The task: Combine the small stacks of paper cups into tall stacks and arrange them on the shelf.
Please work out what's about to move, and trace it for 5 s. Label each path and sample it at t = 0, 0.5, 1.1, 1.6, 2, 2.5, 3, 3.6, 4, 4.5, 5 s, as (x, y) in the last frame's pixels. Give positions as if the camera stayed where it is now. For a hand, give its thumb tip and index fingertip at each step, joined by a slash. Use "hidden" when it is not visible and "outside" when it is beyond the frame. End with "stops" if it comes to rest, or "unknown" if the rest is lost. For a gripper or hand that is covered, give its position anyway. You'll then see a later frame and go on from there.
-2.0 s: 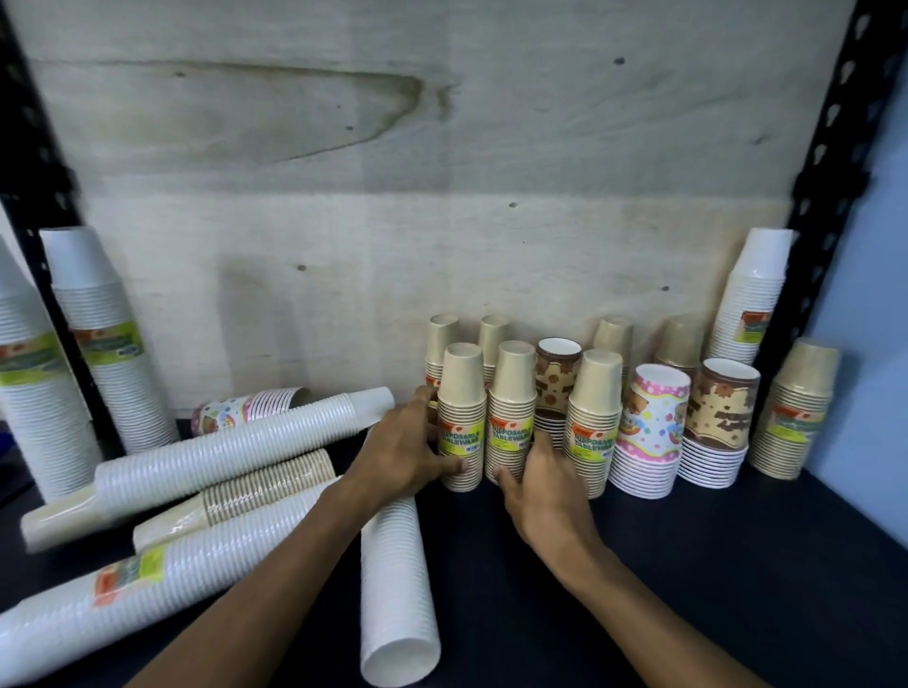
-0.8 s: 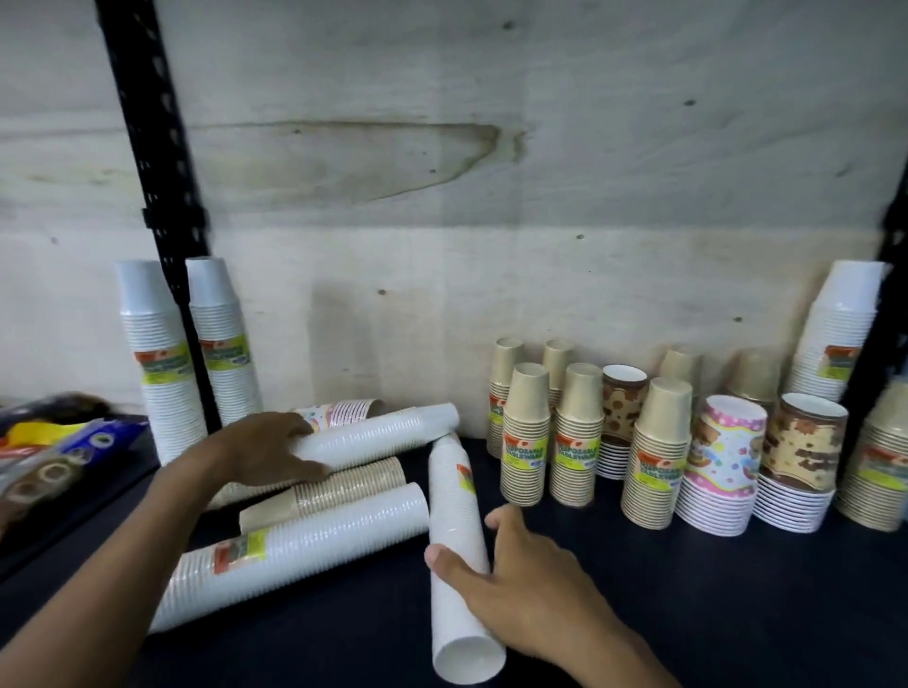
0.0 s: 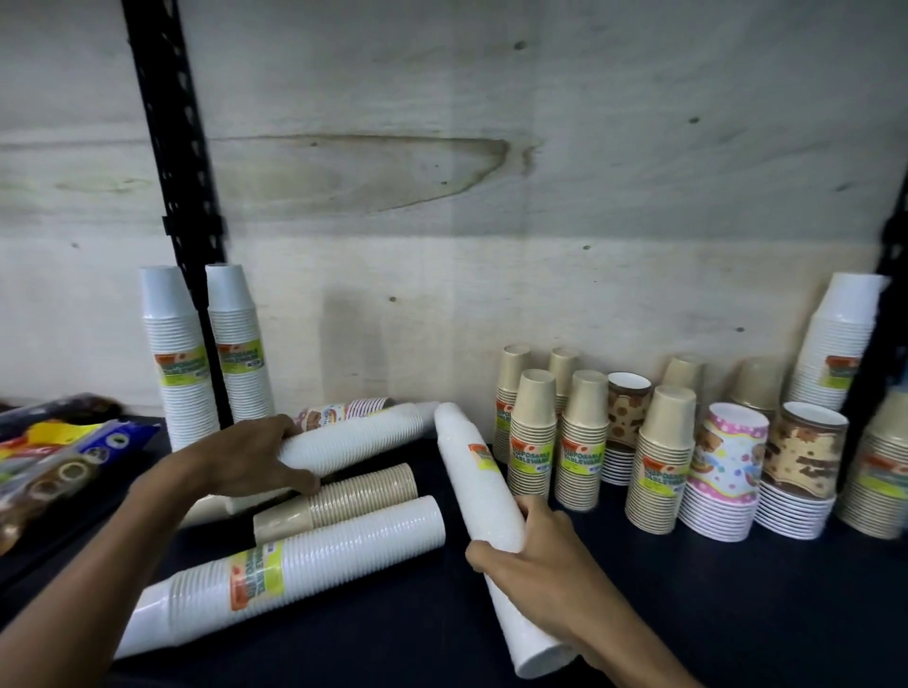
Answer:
tall white cup stack: (338, 445) (371, 368) (395, 351) (412, 354) (409, 359) (404, 362) (406, 358) stops
tall white cup stack: (492, 522) (489, 425) (445, 352) (458, 355) stops
pink patterned cup stack: (340, 414) (340, 414) (340, 414) (340, 414) (340, 414) (340, 414) (340, 414) (340, 414) (338, 424) (346, 420) (353, 376)
short beige cup stack: (336, 504) (336, 504) (336, 504) (336, 504) (336, 504) (336, 504) (336, 504) (336, 504) (325, 486) (336, 478) (400, 441)
left hand: (324, 483)/(306, 439) (380, 402)/(367, 383) (422, 412)/(384, 360) (437, 409)/(396, 377) (439, 406)/(395, 374) (420, 416)/(392, 383) (420, 413)/(394, 379) (339, 397)/(342, 372) (314, 446)/(332, 404) (325, 448)/(335, 391) (346, 406)/(333, 335)
right hand: (469, 545)/(499, 501) (469, 452)/(503, 395) (430, 416)/(468, 373) (435, 409)/(473, 380) (431, 407)/(472, 379) (442, 426)/(472, 402) (442, 419)/(475, 400) (409, 432)/(437, 444) (369, 492)/(369, 453) (389, 483)/(375, 449) (435, 438)/(434, 410)

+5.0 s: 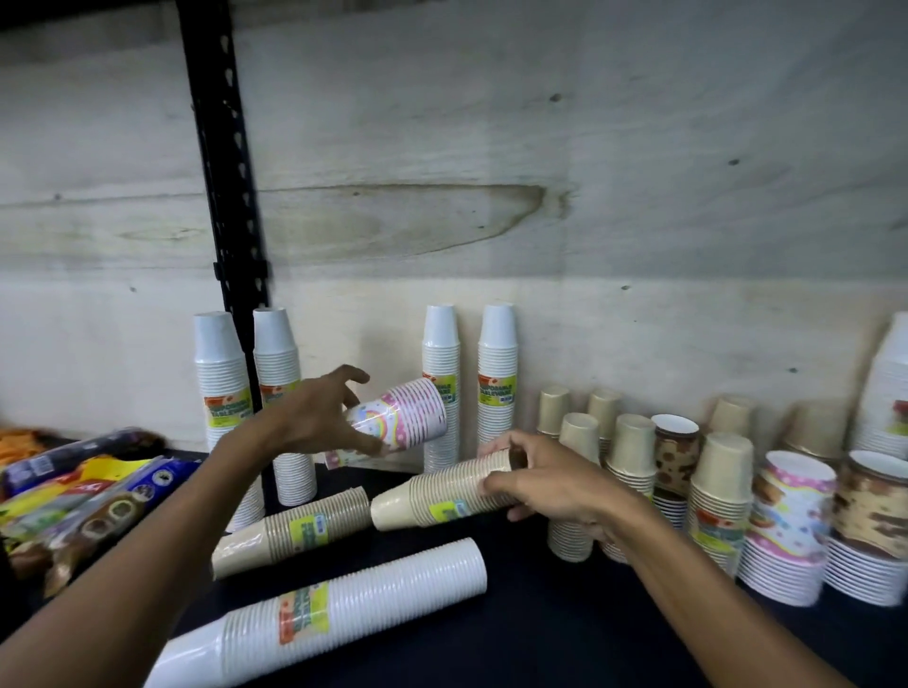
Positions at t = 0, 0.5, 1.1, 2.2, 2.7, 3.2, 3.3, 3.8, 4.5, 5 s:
pink patterned cup stack: (393, 420) (464, 463) (523, 501) (505, 488) (505, 488) (499, 482) stops
short beige cup stack: (444, 492) (611, 558) (697, 566) (654, 537) stops
short beige cup stack: (291, 532) (291, 532) (291, 532) (291, 532) (291, 532) (291, 532) (291, 532) (303, 563) (375, 520) (397, 513)
tall white cup stack: (319, 613) (319, 613) (319, 613) (319, 613) (319, 613) (319, 613) (319, 613) (302, 623) (475, 480) (548, 475)
left hand: (386, 450)/(372, 376) (461, 460)/(434, 395) (531, 503)/(529, 406) (512, 494)/(486, 423) (509, 493)/(490, 427) (442, 496)/(428, 459) (405, 506)/(392, 476) (249, 590)/(244, 570) (368, 485)/(392, 435) (413, 491)/(422, 433)
right hand: (477, 486)/(474, 455) (660, 577)/(605, 542) (702, 648)/(672, 558) (642, 600)/(653, 534) (643, 598)/(657, 531) (667, 585)/(706, 563) (636, 584)/(670, 571) (408, 616)/(371, 545) (493, 572)/(529, 500) (501, 538)/(561, 499)

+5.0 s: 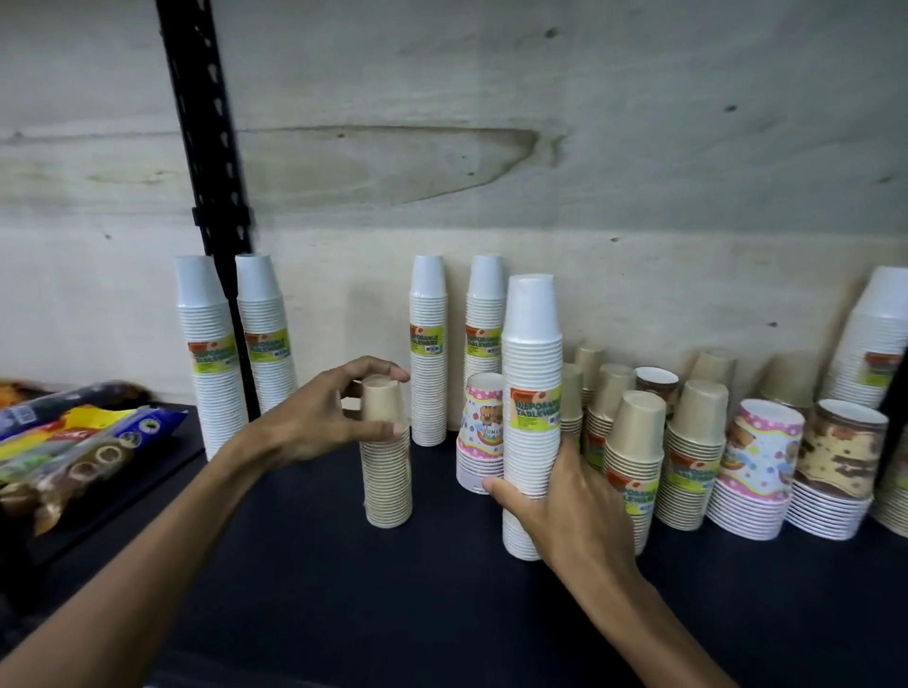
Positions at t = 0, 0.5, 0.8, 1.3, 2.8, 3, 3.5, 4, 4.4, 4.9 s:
short beige cup stack: (384, 452) (384, 450) (387, 448) (403, 438) stops
tall white cup stack: (213, 359) (213, 359) (213, 359) (213, 359) (213, 359) (213, 359) (222, 356) (289, 345) (315, 342) (324, 341)
tall white cup stack: (267, 348) (267, 348) (267, 348) (267, 348) (267, 348) (267, 348) (278, 352) (351, 347) (373, 347) (385, 346)
left hand: (400, 432)/(409, 377) (393, 484)/(373, 405) (397, 503)/(378, 433) (409, 497)/(397, 440) (246, 446)/(198, 417) (242, 447)/(201, 411) (242, 436)/(217, 399) (304, 416)/(283, 381) (324, 414)/(312, 379) (332, 421)/(318, 383)
right hand: (485, 476)/(544, 442) (495, 505)/(545, 469) (504, 517)/(545, 475) (497, 503)/(547, 462) (293, 460)/(325, 435) (284, 442)/(319, 411) (278, 436)/(300, 406) (342, 424)/(371, 398) (363, 423)/(393, 402) (369, 423)/(405, 405)

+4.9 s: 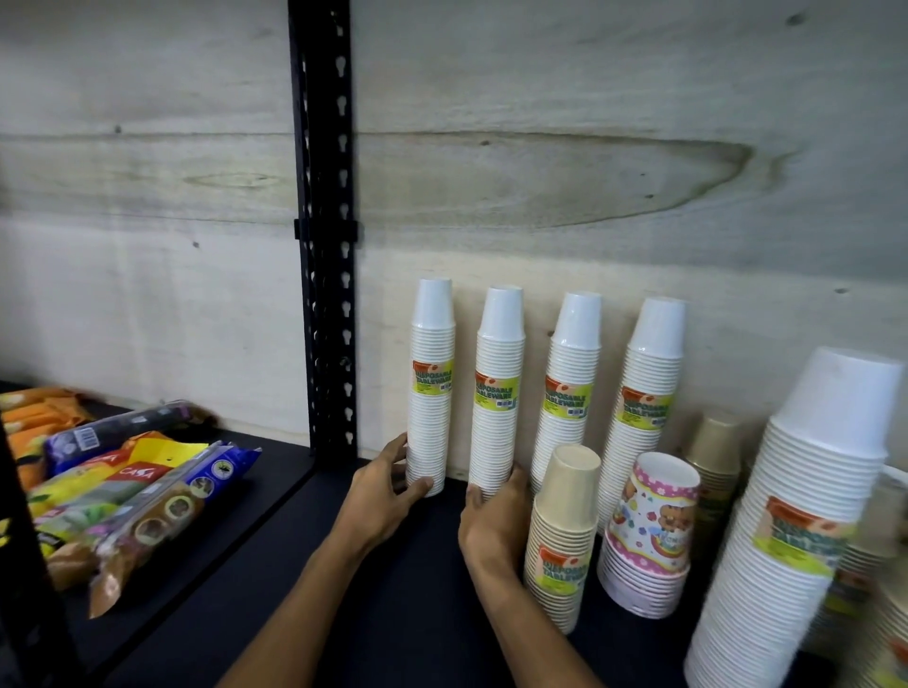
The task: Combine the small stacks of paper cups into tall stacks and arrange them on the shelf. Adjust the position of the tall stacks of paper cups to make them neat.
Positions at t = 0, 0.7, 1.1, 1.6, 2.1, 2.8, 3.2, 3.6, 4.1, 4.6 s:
tall white cup stack: (566, 399) (566, 399) (566, 399) (566, 399) (566, 399) (566, 399) (566, 399) (566, 399) (570, 412) (593, 340)
tall white cup stack: (644, 409) (644, 409) (644, 409) (644, 409) (644, 409) (644, 409) (644, 409) (644, 409) (641, 412) (670, 339)
tall white cup stack: (430, 386) (440, 387) (449, 388) (451, 386) (450, 388) (460, 396) stops
left hand: (430, 483)/(412, 431) (441, 479)/(429, 425) (444, 481)/(437, 425) (446, 483)/(436, 434) (445, 490)/(424, 436) (365, 486)/(352, 462) (472, 305)/(455, 299) (605, 313)/(589, 283) (607, 328)/(598, 294) (618, 234)/(609, 197)
right hand: (469, 486)/(510, 466) (471, 483)/(519, 466) (473, 482)/(517, 466) (475, 482)/(516, 462) (476, 484)/(525, 470) (429, 524)/(436, 508) (624, 383)/(640, 359) (739, 319)/(708, 282) (662, 332)/(647, 301) (707, 232)/(693, 213)

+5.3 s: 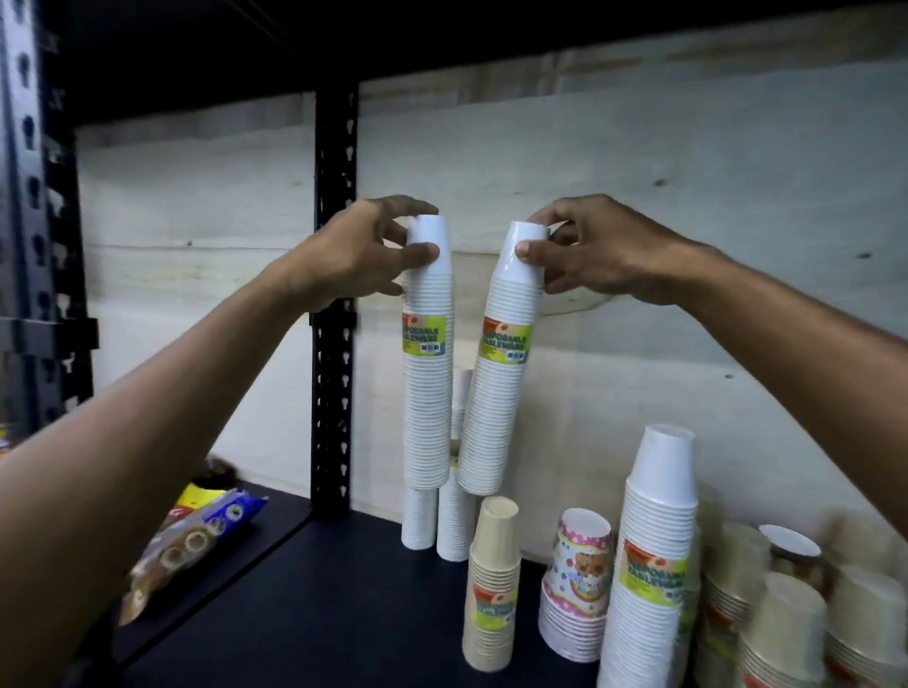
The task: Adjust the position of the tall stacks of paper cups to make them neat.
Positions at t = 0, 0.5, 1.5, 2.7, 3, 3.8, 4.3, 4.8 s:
tall white cup stack: (427, 350) (393, 454) (405, 463) (405, 465) (404, 464) (404, 463) (426, 452) (426, 452)
tall white cup stack: (502, 357) (454, 464) (443, 476) (444, 475) (444, 475) (443, 475) (444, 489) (444, 489)
left hand: (434, 251)/(435, 215) (407, 380)/(414, 347) (418, 430)/(412, 391) (417, 441)/(411, 396) (414, 437)/(410, 395) (417, 437)/(409, 396) (412, 414)/(397, 370) (485, 344)/(476, 320)
right hand: (519, 250)/(523, 240) (454, 377)/(468, 369) (442, 396)/(458, 389) (447, 395)/(457, 391) (445, 396)/(453, 389) (432, 390)/(457, 389) (433, 380)/(467, 372) (567, 366)/(607, 353)

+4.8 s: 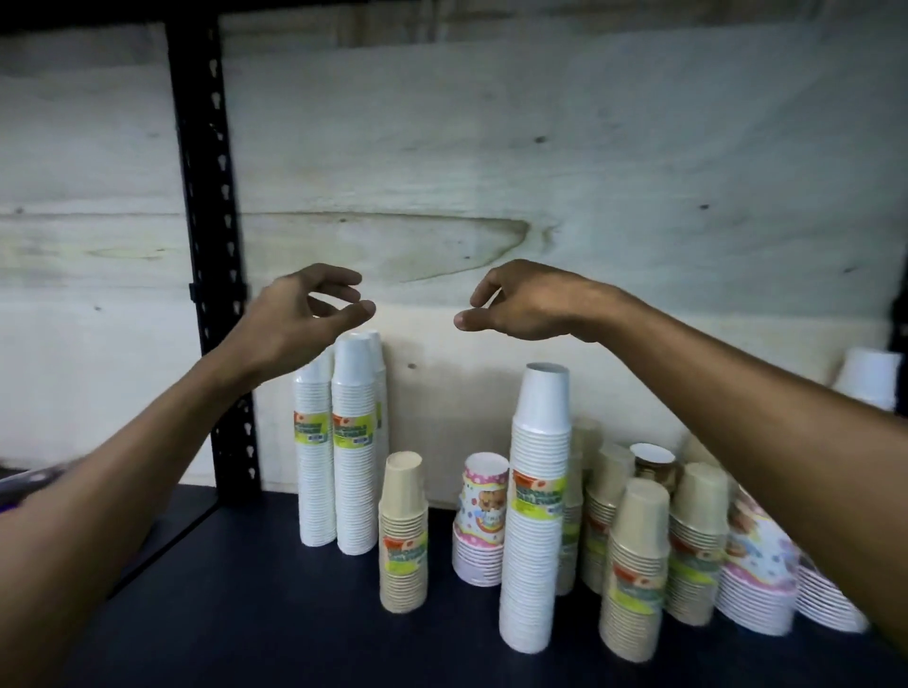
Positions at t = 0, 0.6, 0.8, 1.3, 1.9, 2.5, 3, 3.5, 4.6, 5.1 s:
tall white cup stack: (536, 508) (536, 508) (536, 508) (536, 508) (529, 497) (458, 385) (386, 346) (279, 402) (294, 467) (296, 464)
tall white cup stack: (865, 377) (865, 377) (865, 377) (906, 457) outside (809, 274) (593, 268) (325, 397) (292, 460) (295, 459)
left hand: (372, 302)/(364, 279) (615, 367)/(573, 338) (619, 379)/(584, 350) (605, 411)/(577, 361) (575, 427)/(546, 354) (490, 275)/(444, 231) (412, 204)/(375, 171) (300, 275)/(278, 240) (297, 509)/(292, 452) (306, 529)/(293, 478)
right hand: (454, 318)/(494, 305) (738, 331)/(753, 322) (772, 344)/(798, 326) (823, 392)/(893, 345) (846, 346)/(897, 309) (690, 199)/(744, 114) (531, 154)/(589, 88) (319, 282)/(379, 236) (302, 402)/(334, 341) (309, 395)/(335, 337)

